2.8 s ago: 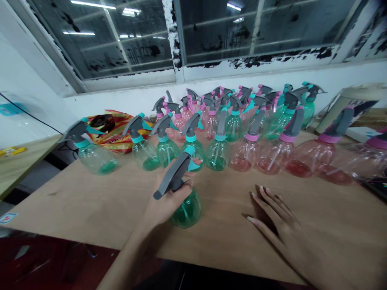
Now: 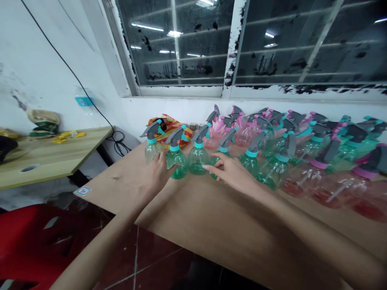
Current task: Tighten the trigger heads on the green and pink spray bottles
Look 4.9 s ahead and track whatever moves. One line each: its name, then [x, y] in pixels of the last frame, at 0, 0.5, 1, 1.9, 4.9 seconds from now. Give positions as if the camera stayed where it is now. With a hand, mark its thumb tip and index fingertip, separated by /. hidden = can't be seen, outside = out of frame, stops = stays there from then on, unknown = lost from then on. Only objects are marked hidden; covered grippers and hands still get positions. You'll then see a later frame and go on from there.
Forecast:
green spray bottle with grey trigger head: [176, 159] [175, 156] [175, 153] [178, 150] [178, 150]
green spray bottle with grey trigger head: [198, 155] [198, 155] [196, 156] [225, 210] hidden
right hand: [205, 166]/[209, 155] [192, 153]/[204, 140] [188, 153]/[198, 146] [219, 223]/[228, 203] [302, 253]/[298, 221]

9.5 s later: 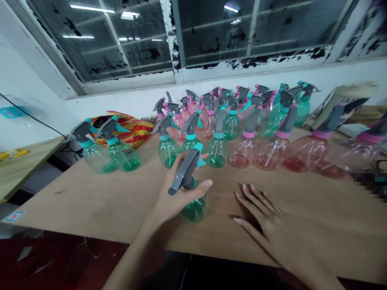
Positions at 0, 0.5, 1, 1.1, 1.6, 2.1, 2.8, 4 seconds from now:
green spray bottle with grey trigger head: [193, 196] [190, 199] [147, 178] [144, 170] [144, 154] [144, 150] stops
green spray bottle with grey trigger head: [168, 148] [168, 148] [168, 148] [168, 148] [168, 148] [169, 151] [169, 169] [182, 201]
left hand: [210, 180]/[204, 154] [199, 201]/[190, 175] [149, 177]/[144, 170] [146, 168]/[141, 162] [146, 151]/[141, 150] [159, 155]/[154, 146] [177, 168]/[161, 162] [188, 185]/[198, 168]
right hand: [239, 221]/[237, 195] [238, 222]/[237, 194] [251, 226]/[239, 207] [252, 227]/[240, 208] [248, 231]/[234, 216] [245, 224]/[239, 198] [238, 221]/[238, 196] [230, 221]/[229, 194]

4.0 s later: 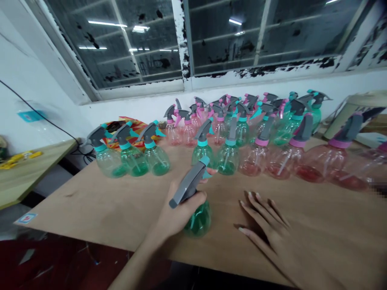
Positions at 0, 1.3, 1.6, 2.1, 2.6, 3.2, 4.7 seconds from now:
left hand: [204, 192]/[213, 175] [211, 189]/[212, 173] [213, 190]/[213, 173] [211, 187]/[212, 185] [213, 188]/[208, 172] [212, 188]/[212, 170] [210, 190]/[213, 174]

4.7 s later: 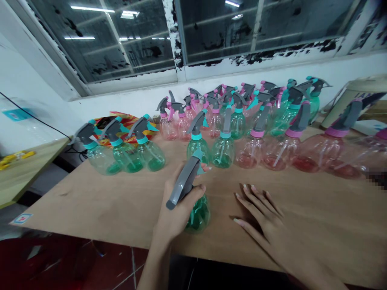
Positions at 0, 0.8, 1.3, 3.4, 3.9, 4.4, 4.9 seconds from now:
green spray bottle with grey trigger head: [195, 204] [195, 201] [196, 200] [171, 156] [173, 150] stops
left hand: [202, 185]/[205, 169] [201, 180]/[200, 162] [203, 177]/[203, 163] [175, 153]/[168, 143] [177, 147]/[167, 136] [176, 149]/[167, 137] [173, 152]/[167, 138]
right hand: [238, 222]/[237, 195] [238, 222]/[236, 196] [237, 220]/[235, 195] [236, 212]/[237, 188] [212, 180]/[216, 170] [192, 157]/[205, 143] [189, 150]/[201, 142]

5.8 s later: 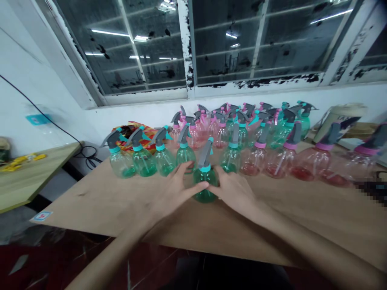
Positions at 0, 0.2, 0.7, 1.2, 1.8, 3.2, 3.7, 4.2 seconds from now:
green spray bottle with grey trigger head: [206, 179] [206, 199] [214, 210] [209, 204] [213, 199] [217, 196] [216, 198] hidden
left hand: [205, 182]/[195, 163] [222, 189]/[210, 165] [219, 189]/[225, 171] [214, 186]/[222, 166] [220, 183]/[226, 170] [222, 176]/[226, 173] [224, 180]/[223, 166] unknown
right hand: [202, 182]/[211, 173] [201, 199]/[211, 189] [226, 222]/[230, 195] [260, 218]/[259, 191] [265, 222]/[262, 195] stops

